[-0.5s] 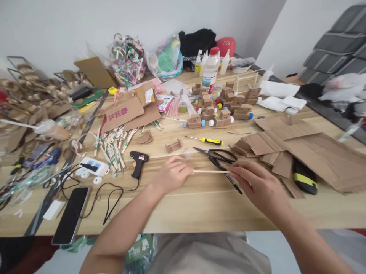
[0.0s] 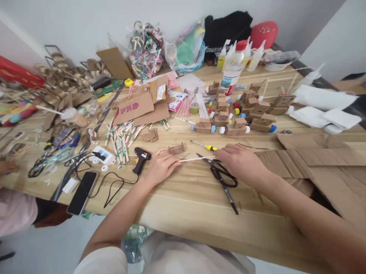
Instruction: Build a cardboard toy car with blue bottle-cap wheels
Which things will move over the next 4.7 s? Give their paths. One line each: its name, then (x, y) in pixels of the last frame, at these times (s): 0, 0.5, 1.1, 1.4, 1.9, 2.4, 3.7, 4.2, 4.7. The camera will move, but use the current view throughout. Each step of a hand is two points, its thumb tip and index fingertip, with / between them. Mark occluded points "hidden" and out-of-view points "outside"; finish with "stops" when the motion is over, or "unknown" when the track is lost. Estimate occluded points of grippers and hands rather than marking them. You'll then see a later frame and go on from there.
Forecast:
black scissors: (218, 169) (218, 169) (218, 169) (218, 169) (220, 167) (237, 178) stops
long wooden stick: (196, 159) (190, 162) (183, 156) (178, 156) (183, 162) stops
black and yellow utility knife: (323, 211) (323, 211) (323, 211) (323, 211) (323, 211) (323, 211) hidden hidden (275, 211)
left hand: (178, 161)/(179, 162) (176, 166)/(179, 160) (187, 157)/(186, 156) (183, 157)/(181, 156) (189, 163)/(184, 164) (186, 161)/(182, 161) (186, 162)/(183, 162) stops
right hand: (218, 154)/(215, 161) (209, 156)/(207, 161) (235, 167)/(230, 156) (237, 178)/(231, 176) (233, 177)/(223, 172) (254, 191)/(247, 187) unknown

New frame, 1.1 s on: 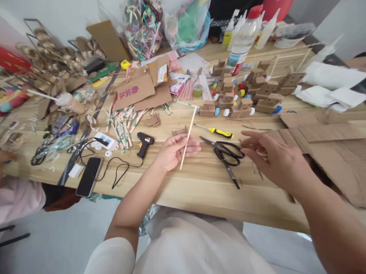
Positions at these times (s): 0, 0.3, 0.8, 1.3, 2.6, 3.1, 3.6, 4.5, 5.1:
black scissors: (223, 150) (223, 150) (225, 148) (242, 157) (245, 159) stops
black and yellow utility knife: (318, 183) (318, 183) (318, 183) (318, 183) hidden hidden (278, 184) (216, 146) (209, 154)
left hand: (192, 138)/(192, 137) (189, 139)/(186, 138) (195, 144)/(189, 145) (191, 143)/(187, 143) (192, 143)/(188, 144) (192, 143)/(189, 144) (192, 144)/(190, 145) (191, 144)/(189, 141) (195, 141)/(192, 148)
right hand: (241, 146)/(235, 136) (241, 157)/(235, 156) (236, 157)/(226, 153) (256, 169)/(250, 165) unknown

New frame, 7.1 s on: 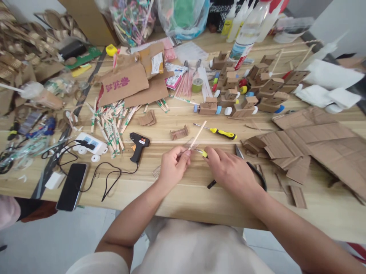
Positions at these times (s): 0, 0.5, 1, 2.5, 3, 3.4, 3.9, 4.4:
long wooden stick: (191, 147) (188, 148) (189, 148) (190, 149) (190, 153) (190, 156) (191, 159) (198, 150)
black and yellow utility knife: (206, 155) (204, 154) (203, 154) (203, 155) (207, 157) (210, 159) (212, 160) hidden
left hand: (196, 148)/(189, 159) (194, 150)/(189, 159) (194, 148)/(191, 160) (200, 150)/(192, 160) (198, 152)/(187, 161) (196, 156)/(185, 161) (196, 158)/(180, 164) (203, 157)/(195, 169)
right hand: (211, 155)/(204, 159) (213, 156)/(203, 158) (212, 155)/(203, 159) (215, 158)/(204, 160) (218, 158)/(207, 162) (220, 159)/(209, 164) (216, 159)/(208, 164) unknown

